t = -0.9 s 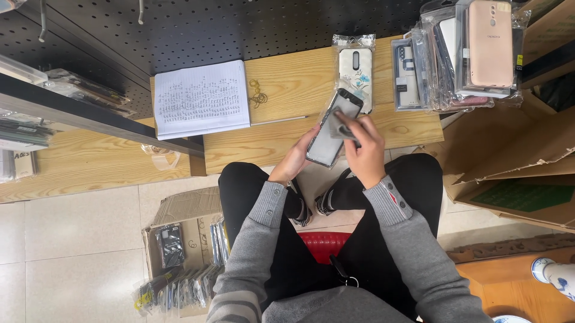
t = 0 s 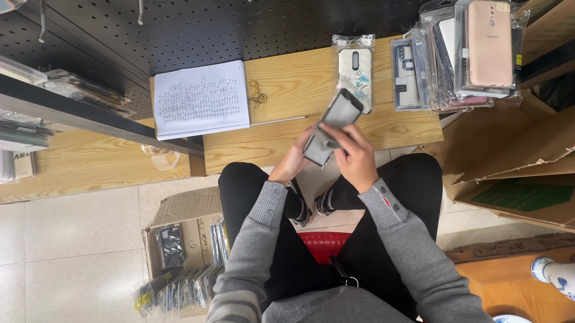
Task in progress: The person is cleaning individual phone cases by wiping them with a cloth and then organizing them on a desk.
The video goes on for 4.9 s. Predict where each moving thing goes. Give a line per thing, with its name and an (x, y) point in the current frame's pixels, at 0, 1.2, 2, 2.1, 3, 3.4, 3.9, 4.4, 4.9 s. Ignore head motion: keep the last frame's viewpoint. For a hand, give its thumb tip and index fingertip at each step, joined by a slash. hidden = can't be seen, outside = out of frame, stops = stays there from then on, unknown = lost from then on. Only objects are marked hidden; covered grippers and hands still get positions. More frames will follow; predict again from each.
bagged black-edged phone case with yellow print: (333, 127) (337, 136) (326, 120) (332, 127) (317, 113) (330, 128) (320, 118) (333, 126) (349, 65)
grey cleaning cloth: (331, 141) (358, 119) (335, 130) (353, 121) (330, 135) (362, 118) (331, 135) (360, 119) (384, 119)
left hand: (317, 122)/(326, 120) (322, 134)/(329, 128) (309, 121)/(321, 119) (317, 126)/(325, 122) (297, 118)/(314, 113) (317, 118)/(336, 122) (302, 118)/(319, 118) (321, 127)/(325, 119) (363, 82)/(353, 53)
right hand: (338, 139)/(323, 127) (366, 121)/(355, 108) (347, 132)/(331, 120) (362, 125)/(348, 114) (343, 136)/(324, 126) (370, 118)/(359, 106) (342, 137)/(325, 126) (366, 122)/(357, 112) (389, 112)/(388, 101)

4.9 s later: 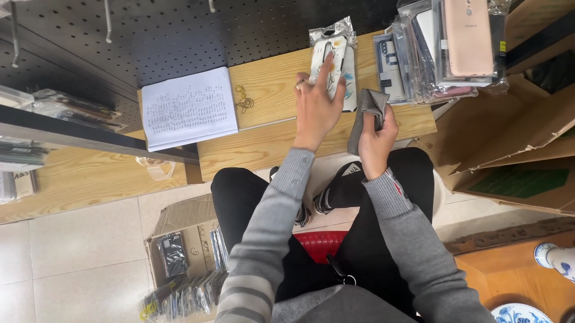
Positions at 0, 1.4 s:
bagged black-edged phone case with yellow print: (327, 66) (350, 42)
bagged white phone case with blue flowers: (348, 76) (357, 52)
left hand: (343, 81)/(331, 54) (328, 84)/(326, 53)

